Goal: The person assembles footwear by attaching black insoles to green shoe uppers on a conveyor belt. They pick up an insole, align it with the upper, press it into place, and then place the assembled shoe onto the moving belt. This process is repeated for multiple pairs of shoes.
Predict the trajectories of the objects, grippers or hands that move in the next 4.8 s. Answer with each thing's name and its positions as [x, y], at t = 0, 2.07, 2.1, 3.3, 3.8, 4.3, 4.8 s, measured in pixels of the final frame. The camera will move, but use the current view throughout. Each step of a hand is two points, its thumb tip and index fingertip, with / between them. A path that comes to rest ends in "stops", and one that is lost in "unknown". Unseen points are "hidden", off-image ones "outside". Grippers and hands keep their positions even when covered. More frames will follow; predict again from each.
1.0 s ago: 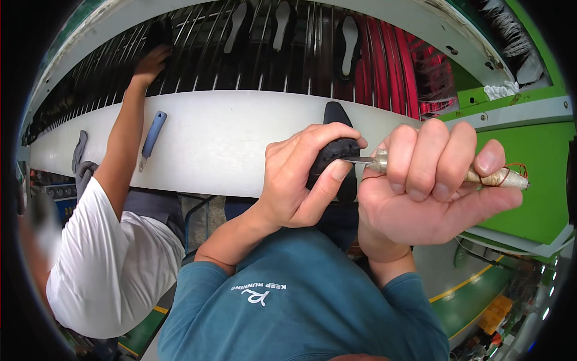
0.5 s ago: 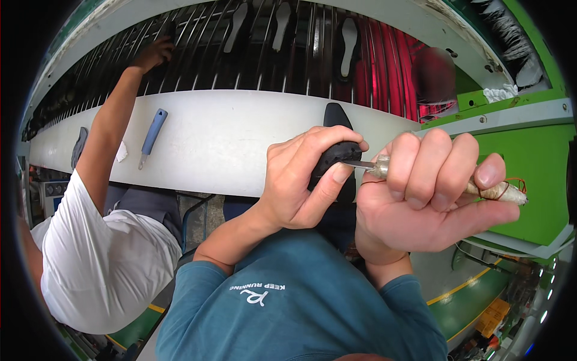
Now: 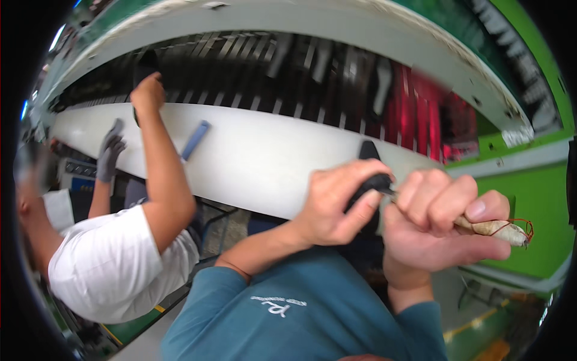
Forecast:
black and green buckled shoe: [370, 191] [334, 193] [334, 195] hidden [332, 187] [332, 189] [334, 197]
metal pry tool with wrapped handle: [460, 221] [429, 200] stops
black ribbed shoe sole: [368, 176] [374, 233] [371, 235] [348, 227] [347, 229] [347, 231] [350, 237]
left hand: [375, 194]/[385, 168] [345, 196]/[350, 149] [343, 202]/[350, 150] unknown
right hand: [503, 267]/[482, 207] [386, 198]/[381, 200] [375, 206]/[372, 208] [355, 206]/[352, 205] [350, 206]/[350, 205] [351, 207]/[351, 207] [352, 213]/[354, 216]

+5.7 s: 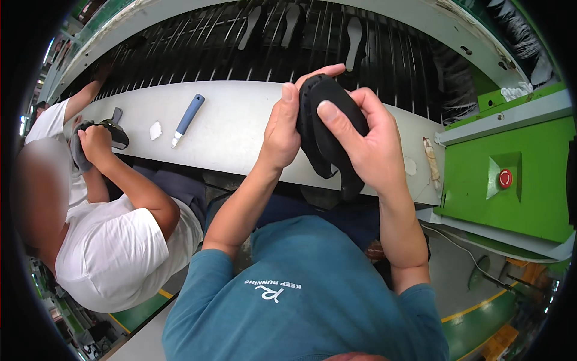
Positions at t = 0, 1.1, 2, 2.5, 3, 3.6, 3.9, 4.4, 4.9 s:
black and green buckled shoe: [312, 131] [329, 131] [309, 133] [295, 144] [303, 160] [315, 173] [318, 178] [327, 169] [303, 126]
black ribbed shoe sole: [341, 135] [356, 116] [326, 147] [305, 164] [309, 178] [315, 189] [316, 193] [336, 180] [316, 143]
left hand: [282, 78]/[337, 70] [323, 60]/[348, 76] [310, 130]/[318, 96] [286, 149]/[298, 121] [288, 169]/[297, 139] [336, 185]/[330, 157] [342, 184]/[343, 164] [345, 177]/[355, 158] [267, 153]/[271, 141]
right hand: [324, 106]/[335, 111] [343, 77]/[353, 89] [334, 139]/[345, 134] [313, 159]/[328, 152] [312, 167]/[326, 165] [329, 184]/[346, 185] [334, 191]/[352, 190] [345, 179]/[360, 181] [355, 148]/[361, 124]

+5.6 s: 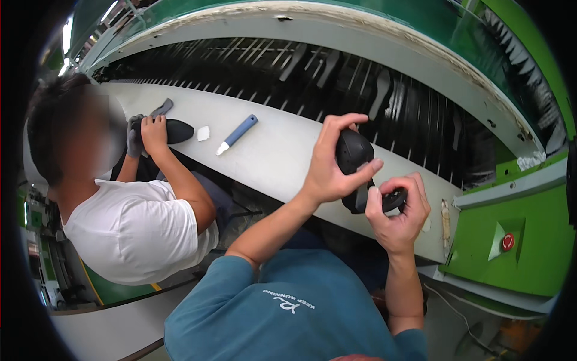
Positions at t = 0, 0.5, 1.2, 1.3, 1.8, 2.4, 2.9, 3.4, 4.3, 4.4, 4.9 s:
black and green buckled shoe: [352, 167] [347, 152] [350, 151] [350, 151] [352, 157] [354, 161] [353, 156] [336, 174] [336, 184] [336, 186] [332, 199]
black ribbed shoe sole: [368, 179] [367, 180] [362, 164] [362, 164] [366, 164] [366, 166] [361, 173] [346, 196] [346, 198] [343, 199] [334, 217]
left hand: [376, 164]/[363, 119] [368, 152]/[357, 117] [318, 113]/[362, 113] [320, 111]/[363, 112] [331, 109]/[362, 110] [370, 146]/[362, 115] [361, 152]/[356, 120] [335, 180]/[328, 135] [335, 186]/[322, 156] [332, 189]/[319, 160] [320, 208]/[312, 181]
right hand: [372, 190]/[386, 189] [349, 192]/[385, 166] [345, 169]/[374, 143] [345, 169]/[374, 143] [350, 169]/[377, 145] [350, 172]/[374, 147] [346, 180]/[371, 153] [346, 184]/[354, 177] [341, 185]/[344, 180] [338, 187]/[341, 182] [331, 210]/[338, 207]

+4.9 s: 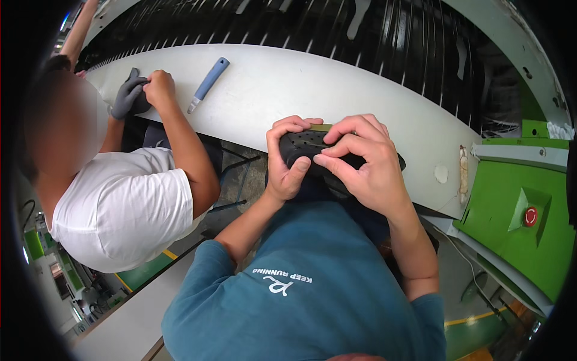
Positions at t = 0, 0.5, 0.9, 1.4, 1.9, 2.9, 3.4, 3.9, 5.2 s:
black and green buckled shoe: [325, 146] [326, 137] [338, 137] [337, 140] [341, 141] [349, 134] [361, 121] [353, 124] [361, 112]
black ribbed shoe sole: [329, 170] [324, 158] [337, 161] [338, 164] [343, 162] [342, 154] [377, 131] [352, 139] [357, 131]
left hand: [310, 160]/[298, 125] [305, 147]/[296, 119] [336, 156]/[299, 121] [336, 158]/[298, 125] [337, 155]/[303, 126] [336, 143]/[306, 108] [355, 162]/[327, 111] [341, 138]/[339, 110] [354, 121]/[353, 96]
right hand: [325, 160]/[334, 156] [336, 156]/[356, 144] [357, 161]/[373, 152] [355, 159]/[374, 150] [374, 146]/[383, 129] [390, 150]/[389, 136] [374, 156]/[391, 139] [366, 134]/[380, 125] [371, 124]/[388, 119]

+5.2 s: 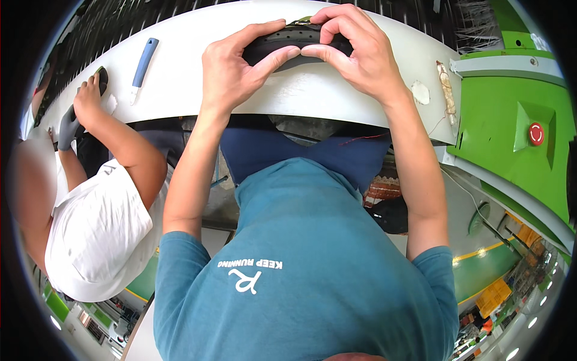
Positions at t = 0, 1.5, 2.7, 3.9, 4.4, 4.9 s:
black and green buckled shoe: [296, 38] [304, 33] [295, 4] hidden hidden hidden
black ribbed shoe sole: [298, 60] [306, 51] [284, 43] hidden hidden hidden
black and green buckled shoe: outside outside outside [135, 4] outside [346, 35]
left hand: [292, 51]/[283, 25] [303, 46]/[292, 13] [185, 64]/[201, 42] [147, 6]/[131, 9] outside [326, 65]/[328, 25]
right hand: [311, 48]/[331, 37] [321, 52]/[325, 26] [320, 68]/[369, 2] unknown

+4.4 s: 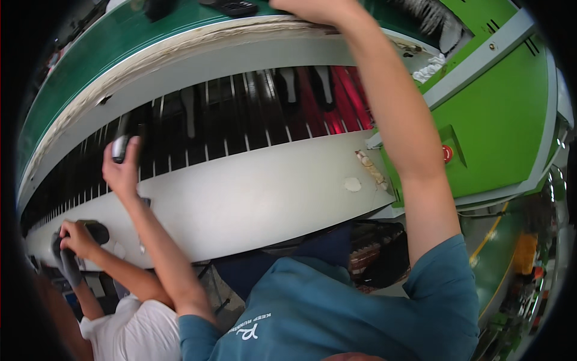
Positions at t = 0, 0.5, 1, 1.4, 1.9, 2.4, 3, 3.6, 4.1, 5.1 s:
black and green buckled shoe: [123, 143] [289, 191] [284, 196] [276, 215] [290, 228] [275, 231] [264, 220] [264, 222] [265, 222] [270, 237]
black ribbed shoe sole: hidden [351, 91] [342, 129] [323, 138] [315, 158] [320, 202] [285, 235] [283, 234] [282, 234] [286, 238]
left hand: [133, 139]/[121, 139] [278, 206]/[269, 179] [289, 168]/[270, 144] [268, 185]/[248, 164] [277, 190]/[274, 171] [273, 185]/[269, 163] [191, 222]/[270, 166] [190, 228]/[269, 169] [193, 224]/[270, 171] [262, 213]/[272, 180]
right hand: outside [340, 140]/[361, 92] [338, 169]/[365, 130] [319, 181]/[344, 139] [326, 187]/[313, 158] [323, 199]/[307, 193] [288, 220]/[280, 231] [285, 220]/[283, 232] stops

